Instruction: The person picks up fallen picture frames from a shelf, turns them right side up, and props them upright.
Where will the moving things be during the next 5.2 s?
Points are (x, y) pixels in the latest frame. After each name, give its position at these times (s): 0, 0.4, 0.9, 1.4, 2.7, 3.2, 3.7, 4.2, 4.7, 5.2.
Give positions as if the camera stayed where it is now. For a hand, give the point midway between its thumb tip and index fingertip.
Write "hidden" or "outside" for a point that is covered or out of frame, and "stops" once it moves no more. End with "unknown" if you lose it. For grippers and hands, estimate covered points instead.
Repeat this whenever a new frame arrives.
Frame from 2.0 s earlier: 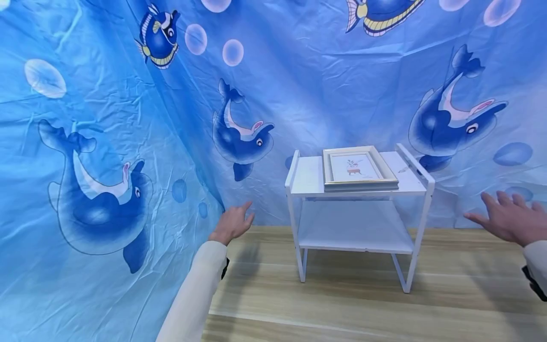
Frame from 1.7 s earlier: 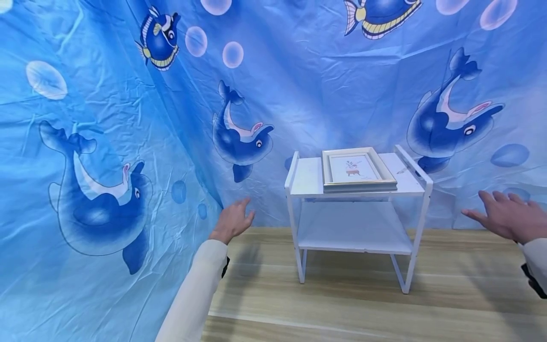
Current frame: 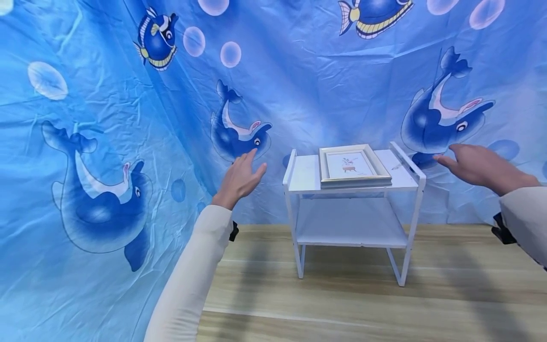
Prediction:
left hand: (257, 156) (276, 149) (298, 148) (316, 151) (323, 159) (323, 159) (323, 156) (321, 153) (321, 152) (321, 146)
right hand: (443, 150) (426, 142) (393, 143) (371, 153) (368, 162) (368, 161) (367, 158) (371, 146) (371, 141) (369, 138)

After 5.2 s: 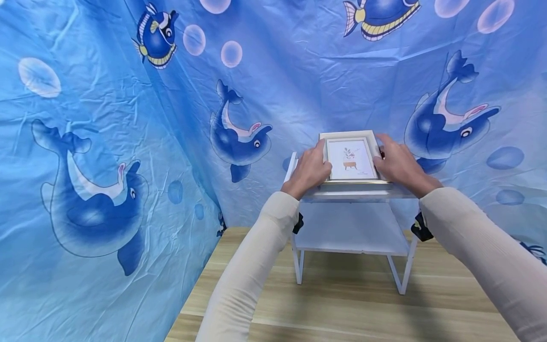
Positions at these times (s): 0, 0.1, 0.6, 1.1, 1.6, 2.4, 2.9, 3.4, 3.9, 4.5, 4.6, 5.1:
cream and gold picture frame: (350, 159) (350, 158) (350, 155) (350, 153) (351, 149) (351, 146) (352, 144) (353, 142) stops
left hand: (323, 150) (322, 149) (321, 146) (321, 145) (321, 142) (321, 139) (322, 138) (322, 138) (317, 136) stops
right hand: (373, 143) (372, 142) (372, 141) (372, 139) (375, 137) (376, 133) (377, 132) (378, 131) (379, 131) (382, 128) stops

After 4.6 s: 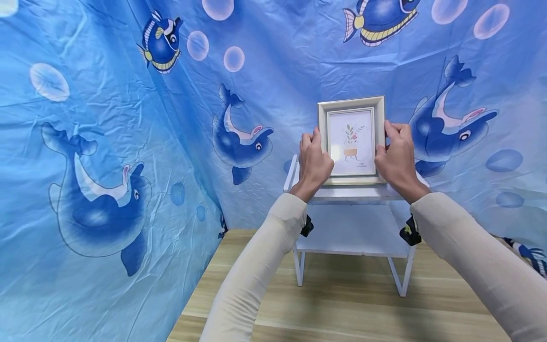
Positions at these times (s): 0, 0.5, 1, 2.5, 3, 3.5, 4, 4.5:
right hand: (381, 130) (380, 129) (380, 129) (382, 129) (381, 127) (338, 100) (315, 102) (314, 107)

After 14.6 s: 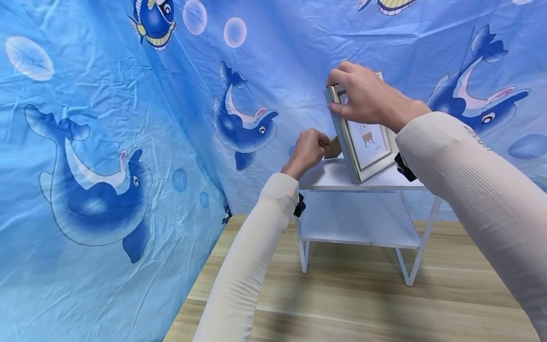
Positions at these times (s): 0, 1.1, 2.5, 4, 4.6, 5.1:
left hand: (326, 145) (326, 144) (319, 98) (344, 89) stops
right hand: (325, 95) (324, 96) (326, 96) (393, 138) (393, 143) (395, 143)

